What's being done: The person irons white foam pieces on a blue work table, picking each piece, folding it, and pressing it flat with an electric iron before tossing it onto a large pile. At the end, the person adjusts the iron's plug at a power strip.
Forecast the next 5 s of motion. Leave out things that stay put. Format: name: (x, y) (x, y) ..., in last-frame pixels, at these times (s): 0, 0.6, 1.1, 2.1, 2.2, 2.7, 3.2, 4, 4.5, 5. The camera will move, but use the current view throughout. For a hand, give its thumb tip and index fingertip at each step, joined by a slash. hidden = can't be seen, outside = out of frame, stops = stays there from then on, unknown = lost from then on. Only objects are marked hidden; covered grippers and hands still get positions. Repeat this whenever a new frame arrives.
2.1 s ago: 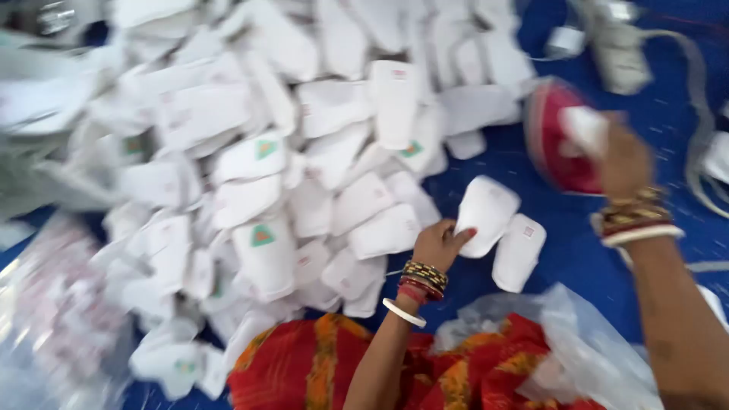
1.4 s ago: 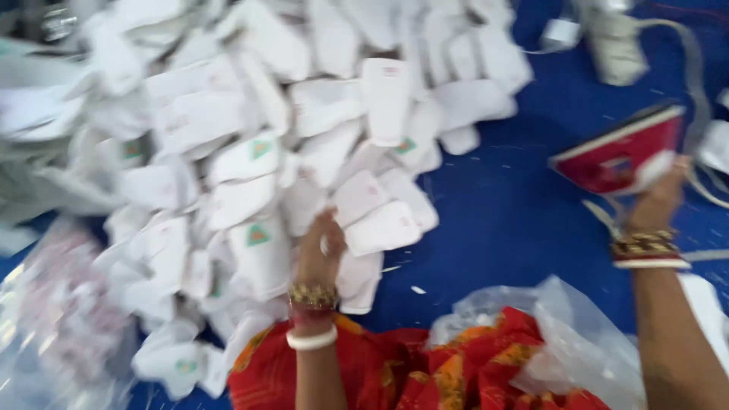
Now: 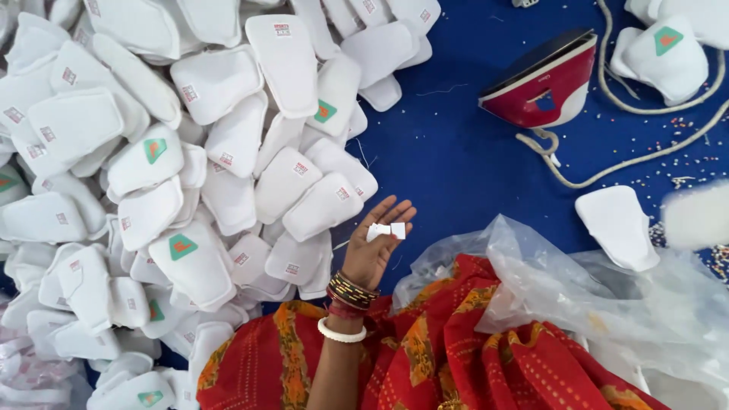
red and white electric iron: (544, 84) (544, 84) (544, 84) (544, 84) (544, 84) (530, 75) (470, 152) (458, 146) (464, 93) (516, 80)
white foam piece: (697, 214) (434, 191) (432, 191) (433, 184) (433, 184) (433, 184) (433, 184) (432, 184) (441, 192) hidden
bunch of small white labels: (386, 231) (393, 216) (408, 211) hidden hidden hidden hidden hidden hidden (129, 237)
left hand: (393, 235)/(393, 197) (387, 205)/(392, 179) (426, 203)/(426, 192) (443, 207)/(435, 173) (443, 208)/(436, 171) (442, 206)/(435, 170) (443, 206)/(434, 168) (445, 203)/(405, 181) (438, 207)/(407, 202) (115, 209)/(116, 203)
right hand: (680, 203)/(698, 194) (429, 225)/(438, 213) (460, 183)/(457, 177) (439, 162)/(437, 161) (439, 163)/(439, 159) (531, 99)/(541, 82) (436, 161)/(463, 141) (425, 150)/(455, 139) (442, 101)/(470, 87) (553, 92)/(530, 99)

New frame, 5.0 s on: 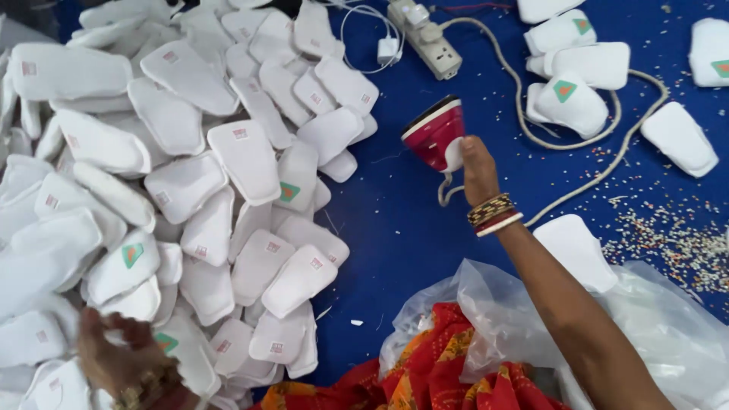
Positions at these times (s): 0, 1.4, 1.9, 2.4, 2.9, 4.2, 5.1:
red and white electric iron: (439, 137) (435, 134) (435, 134) (435, 134) (435, 134) (404, 220) (375, 152)
white foam piece: (574, 251) (574, 251) (574, 251) (574, 251) (574, 251) (382, 250) (303, 241)
bunch of small white labels: (116, 337) (374, 275) (392, 269) hidden hidden hidden hidden
left hand: (101, 312)/(103, 306) (367, 258)/(378, 238) (390, 250)/(400, 246) (402, 248)/(396, 240) (398, 250)/(390, 225) (399, 253)/(382, 251) (316, 271)/(320, 266)
right hand: (471, 141)/(458, 148) (384, 263)/(383, 248) (410, 241)/(409, 238) (403, 223)/(406, 223) (426, 200)/(450, 184) (391, 230)/(412, 212) (401, 147)/(407, 157)

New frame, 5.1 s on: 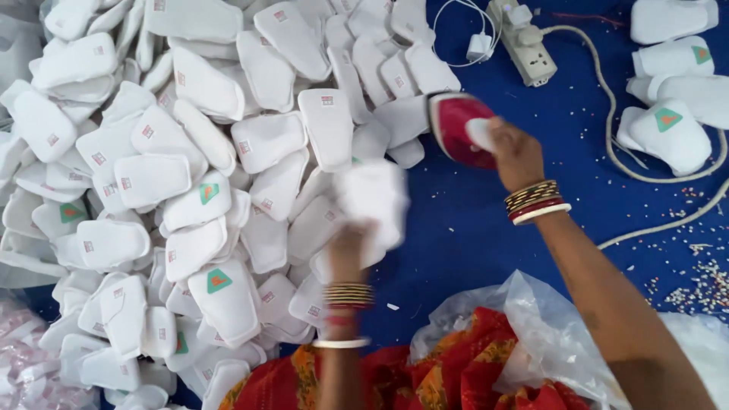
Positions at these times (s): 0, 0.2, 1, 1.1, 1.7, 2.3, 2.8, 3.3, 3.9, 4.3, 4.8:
red and white electric iron: (465, 130) (507, 142) (499, 146) (499, 146) (499, 146) (499, 146) (499, 146) (499, 146) (490, 140) (455, 189) (448, 183)
white foam piece: (371, 203) hidden hidden hidden (91, 158) stops
white foam piece: hidden hidden outside outside (428, 243) (422, 241) (424, 235) stops
bunch of small white labels: hidden hidden (391, 276) (391, 274) (367, 260) hidden hidden hidden hidden hidden hidden
left hand: (359, 235)/(363, 231) (214, 212)/(209, 198) (397, 268)/(403, 256) (399, 261)/(405, 255) (379, 249)/(382, 250) (428, 255)/(417, 245) (432, 247)/(421, 236) (432, 248)/(421, 219) (432, 248)/(420, 217) (431, 248)/(420, 216) (430, 252)/(409, 229)
right hand: (488, 132)/(487, 144) (548, 143)/(529, 163) outside outside (415, 281)/(410, 247) (434, 226)/(429, 224) (436, 219)/(427, 214) (421, 213)/(416, 216) (483, 162)/(510, 143) (420, 201)/(448, 178) (410, 193)/(435, 177)

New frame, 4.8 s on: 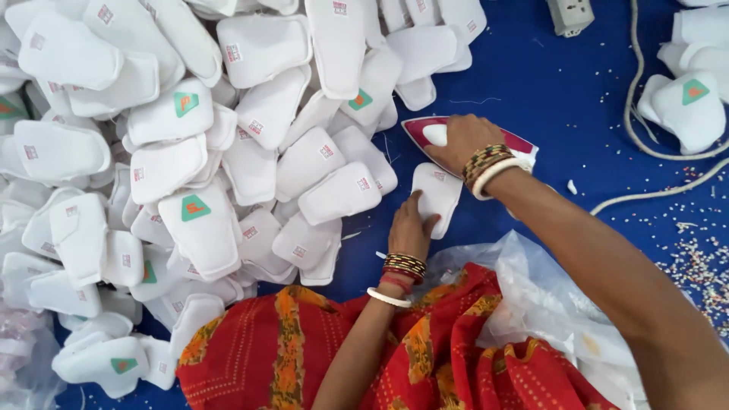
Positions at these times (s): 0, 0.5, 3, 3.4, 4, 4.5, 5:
red and white electric iron: (467, 146) (452, 153) (556, 89) stops
white foam piece: (435, 198) (433, 199) hidden hidden (115, 151) stops
white foam piece: hidden hidden hidden (709, 298) (675, 213) (463, 198) (458, 196)
bunch of small white labels: hidden hidden (426, 250) (416, 243) (408, 231) (402, 226) hidden
left hand: (437, 217)/(417, 191) (439, 213)/(405, 200) (428, 248)/(438, 220) (426, 236)/(433, 222) (409, 228)/(416, 224) (420, 218)/(419, 217) (455, 217)/(450, 209)

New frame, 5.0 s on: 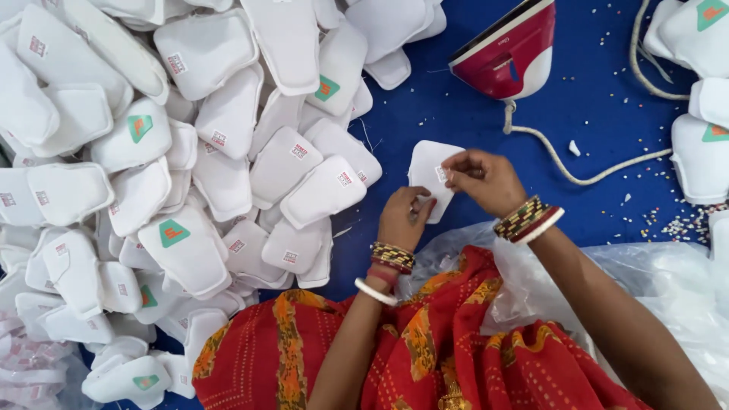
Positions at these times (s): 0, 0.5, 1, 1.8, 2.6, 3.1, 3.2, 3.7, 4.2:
red and white electric iron: (509, 55) (509, 55) (509, 55) (463, 130) (450, 140) (448, 123) (452, 93) (526, 77) (519, 78)
left hand: (433, 201)/(427, 193) (437, 196)/(434, 162) (433, 196)/(432, 154) (433, 194)/(429, 155) (437, 190)/(406, 184) (438, 194)/(412, 194) (431, 193)/(408, 194) (229, 129)/(240, 114) (426, 225)/(435, 195)
right hand: (449, 174)/(444, 165) (443, 152)/(443, 147) (492, 117)/(527, 99) (426, 144)/(454, 124) (422, 151)/(444, 134) (421, 125)/(448, 105) (439, 90)/(462, 81) (568, 86)/(542, 110) (691, 110)/outside

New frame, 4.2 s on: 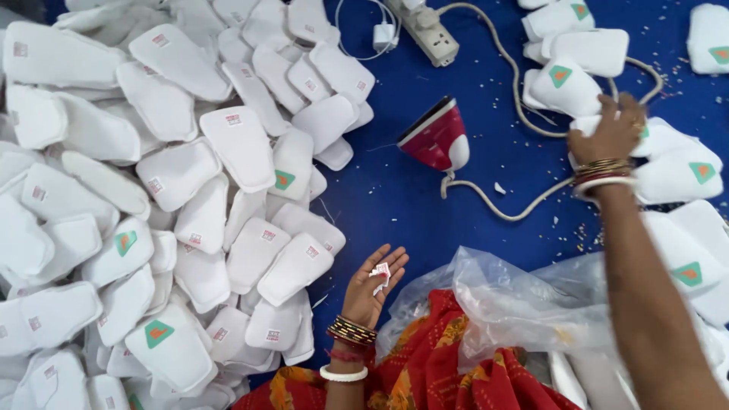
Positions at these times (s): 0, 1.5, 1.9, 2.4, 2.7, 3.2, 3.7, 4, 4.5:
red and white electric iron: (437, 137) (437, 137) (437, 137) (422, 120) (413, 181) (402, 176) (394, 181) (420, 202) (426, 128)
white foam piece: (604, 134) (376, 218) (376, 214) (376, 214) (376, 214) (382, 218) (384, 220) (382, 226) (300, 213)
left hand: (384, 275)/(388, 246) (378, 230)/(376, 221) (377, 232)/(378, 201) (379, 234)/(378, 202) (381, 238)/(378, 204) (385, 238)/(382, 225) (387, 235)/(365, 229) (389, 237)/(360, 232) (147, 198)/(129, 200)
right hand: (576, 135)/(595, 102) (387, 201)/(387, 197) (382, 194)/(383, 191) (415, 142)/(431, 125) (374, 185)/(398, 168) (365, 186)/(393, 177) (359, 193)/(386, 180) (383, 217)/(405, 200) (460, 113)/(441, 136)

